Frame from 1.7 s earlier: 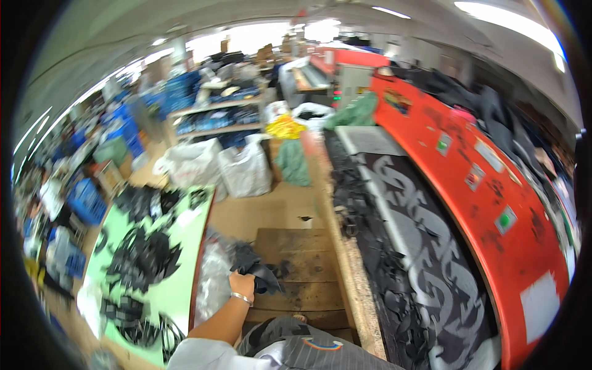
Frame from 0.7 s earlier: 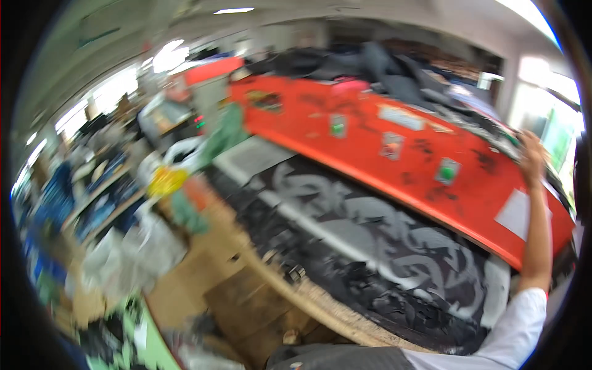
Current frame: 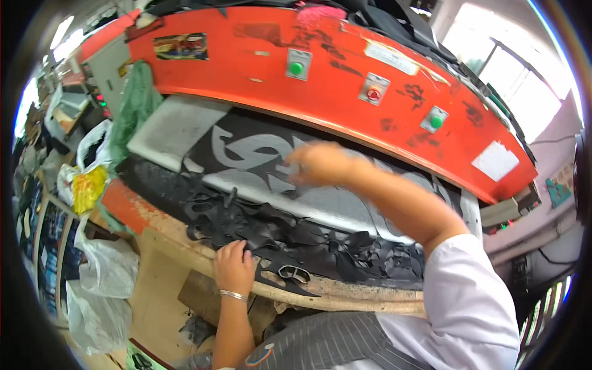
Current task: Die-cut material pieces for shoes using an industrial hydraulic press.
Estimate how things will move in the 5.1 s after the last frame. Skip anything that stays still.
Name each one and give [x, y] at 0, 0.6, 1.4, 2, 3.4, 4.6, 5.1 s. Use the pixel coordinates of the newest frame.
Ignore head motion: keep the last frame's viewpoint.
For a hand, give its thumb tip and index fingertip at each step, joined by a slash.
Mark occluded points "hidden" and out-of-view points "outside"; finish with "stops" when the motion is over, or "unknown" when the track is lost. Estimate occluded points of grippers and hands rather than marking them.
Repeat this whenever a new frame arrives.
small metal cutting die: [294, 274] [343, 249] [383, 202] [386, 196] hidden [419, 212] [419, 209]
sliding press table with grey cutting board: [282, 217] [282, 217] [282, 217] [282, 217] [350, 243] [336, 256] [336, 256]
left hand: [247, 256]/[245, 247] [237, 255]/[232, 249] [228, 251]/[224, 252] [249, 190]/[239, 178] [356, 267]/[353, 266] [368, 281]/[372, 268] [278, 128]/[262, 108]
right hand: [294, 180]/[292, 165] [351, 263]/[349, 244] [382, 216]/[387, 197] [391, 208]/[402, 184] [387, 281]/[386, 276] [415, 218]/[423, 208] [419, 163]/[430, 156]

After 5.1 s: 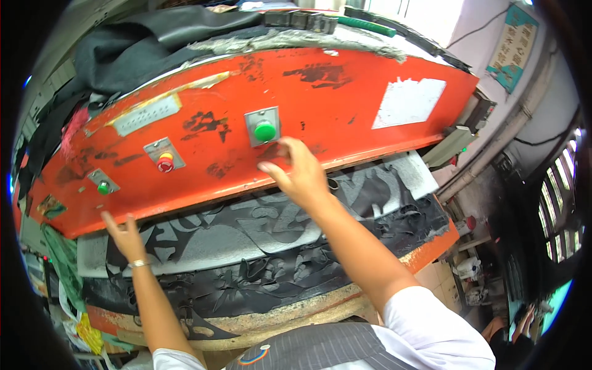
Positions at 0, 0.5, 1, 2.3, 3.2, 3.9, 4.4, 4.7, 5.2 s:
small metal cutting die: [321, 190] [320, 186] [319, 182] [363, 197] hidden [385, 195] [392, 192] [400, 167] [400, 167]
sliding press table with grey cutting board: [264, 261] [264, 259] [271, 259] [280, 259] [269, 248] [286, 263] [278, 269] stops
left hand: [126, 218]/[105, 210] [230, 306]/[229, 304] [269, 331]/[265, 330] [257, 317]/[253, 322] [267, 307]/[265, 304] [278, 333]/[274, 332] [281, 336]/[275, 334] [192, 293]/[185, 287] [124, 230]/[111, 213]
right hand: [265, 168]/[280, 144] [274, 290]/[280, 278] [312, 186]/[324, 177] [352, 215]/[363, 192] [310, 308]/[312, 290] [354, 208]/[366, 202] [370, 205]/[377, 190] [355, 198]/[374, 175] [266, 180]/[285, 167]

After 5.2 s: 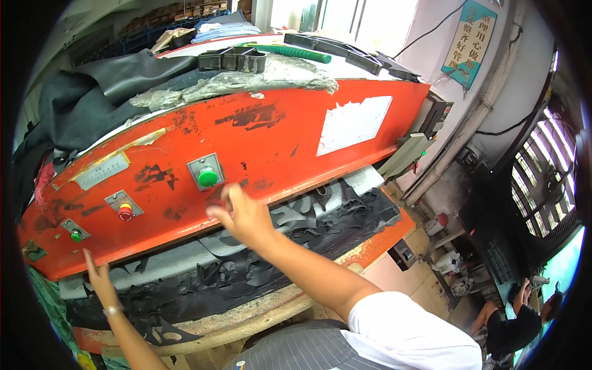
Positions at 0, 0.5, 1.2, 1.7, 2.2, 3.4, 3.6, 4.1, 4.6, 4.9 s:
small metal cutting die: [321, 191] [326, 208] [329, 219] [309, 199] [297, 199] hidden hidden hidden [112, 317] [105, 320]
sliding press table with grey cutting board: [236, 265] [242, 271] [257, 301] [253, 301] [253, 301] [204, 310] [201, 310] [185, 316] stops
left hand: [104, 266]/[91, 251] [244, 325]/[243, 322] [274, 366]/[271, 363] [272, 361]/[270, 363] [236, 348]/[233, 347] [256, 369]/[254, 369] [257, 368]/[256, 369] [195, 352]/[195, 353] [111, 324]/[107, 318] [111, 325]/[107, 320]
right hand: [211, 215]/[227, 202] [263, 316]/[274, 305] [322, 222]/[336, 216] [311, 206]/[315, 194] [298, 205]/[307, 189] [306, 191]/[319, 188] [296, 191]/[311, 183] [326, 167]/[331, 170] [122, 321]/[117, 306] [119, 326]/[106, 310]

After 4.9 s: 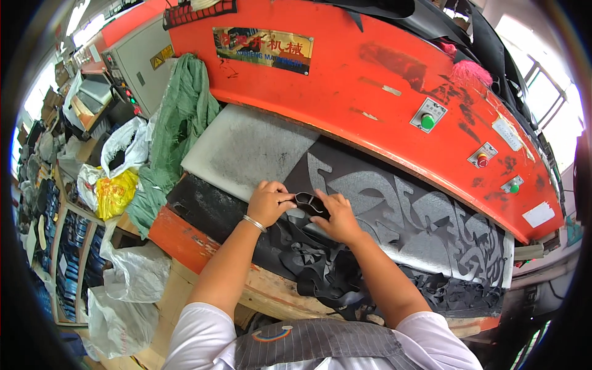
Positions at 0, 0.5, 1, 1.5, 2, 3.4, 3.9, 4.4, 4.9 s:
small metal cutting die: [309, 202] [314, 182] [316, 177] [319, 172] [321, 167] [316, 148] [313, 154] [311, 159] [309, 163]
sliding press table with grey cutting board: [352, 245] [352, 245] [352, 245] [363, 199] [382, 201] [382, 201] [382, 201] [334, 207] [354, 239]
left hand: [293, 206]/[291, 196] [310, 167]/[303, 155] [444, 144]/[430, 147] [340, 236]/[332, 237] [314, 215]/[314, 208] [395, 160]/[393, 155] [413, 170]/[397, 176] [329, 242]/[321, 242] [334, 258]/[341, 249]
right hand: [315, 218]/[317, 192] [382, 198]/[402, 170] [528, 181]/[530, 191] [476, 155]/[475, 146] [317, 176]/[334, 165] [509, 175]/[517, 178] [527, 183]/[530, 197] [353, 138]/[358, 117] [307, 174]/[311, 152]

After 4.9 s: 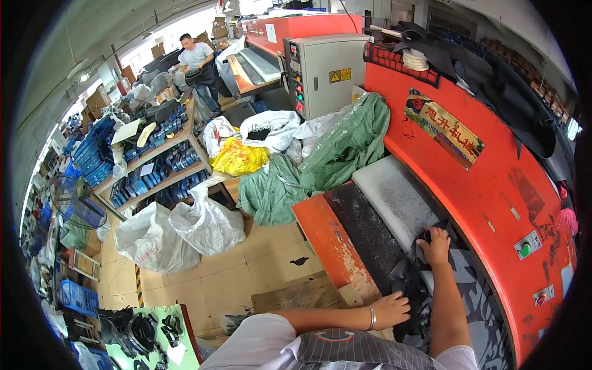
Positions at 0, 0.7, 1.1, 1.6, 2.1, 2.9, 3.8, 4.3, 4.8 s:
small metal cutting die: [426, 237] [407, 328] [392, 364] outside outside hidden hidden hidden hidden
bunch of small black cut pieces: hidden [316, 243] [382, 354] outside outside hidden hidden hidden hidden
black material sheet with cut-outs: [462, 314] [462, 314] [462, 314] [462, 314] [462, 314] [462, 314] [462, 359] [458, 350] [444, 351]
left hand: [399, 320]/[410, 316] [327, 261]/[329, 258] [382, 368]/[390, 355] outside outside [238, 292]/[238, 281] [465, 330]/[472, 308] [460, 334]/[457, 327] [430, 319]/[430, 309]
right hand: [419, 245]/[431, 228] [395, 334]/[409, 322] outside/[387, 363] outside outside outside unknown

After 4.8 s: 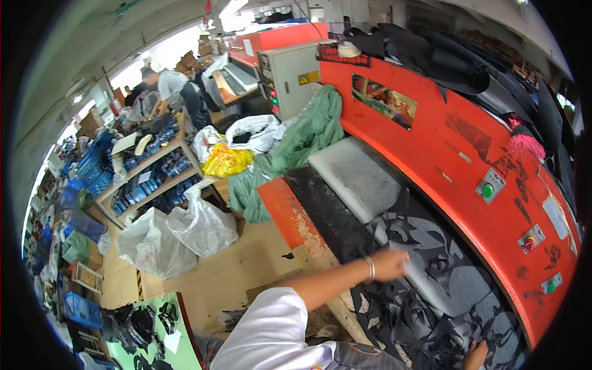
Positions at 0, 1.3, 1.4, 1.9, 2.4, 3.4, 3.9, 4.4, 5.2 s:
black material sheet with cut-outs: [430, 305] [443, 306] [448, 309] [438, 318] [432, 324] [445, 350] [455, 358] [441, 364] [428, 349]
left hand: [406, 272]/[405, 262] [338, 284]/[319, 282] [343, 284]/[323, 279] [431, 249]/[433, 241] [431, 235]/[437, 222] [483, 292]/[481, 274] [462, 358]/[472, 348] [454, 366]/[455, 363] outside
right hand: [473, 341]/[479, 343] [389, 190]/[395, 183] [389, 197]/[398, 186] [424, 264]/[433, 268] [462, 301]/[478, 301] [480, 351]/[489, 341] outside unknown

